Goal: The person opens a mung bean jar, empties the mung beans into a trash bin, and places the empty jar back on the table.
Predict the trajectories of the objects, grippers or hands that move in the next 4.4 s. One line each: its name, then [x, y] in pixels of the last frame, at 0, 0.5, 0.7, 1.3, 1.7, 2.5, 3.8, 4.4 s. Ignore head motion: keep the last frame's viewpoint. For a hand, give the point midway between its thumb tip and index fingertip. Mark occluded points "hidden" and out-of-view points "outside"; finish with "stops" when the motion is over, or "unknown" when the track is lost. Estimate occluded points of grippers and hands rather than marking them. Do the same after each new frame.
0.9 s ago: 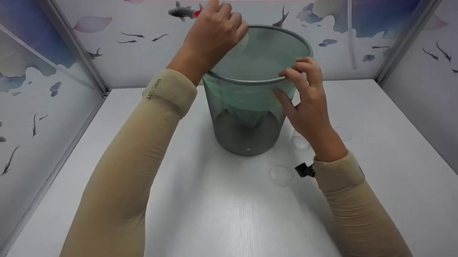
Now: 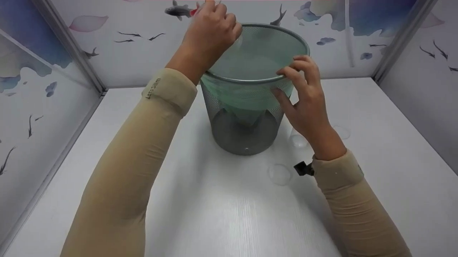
clear plastic jar: [228, 29] [212, 20] [207, 20] [176, 41] [172, 88] [218, 152] [228, 169] [228, 169]
left hand: [226, 25] [221, 19] [218, 19] [193, 42] [191, 79] [233, 148] [231, 160] [167, 119]

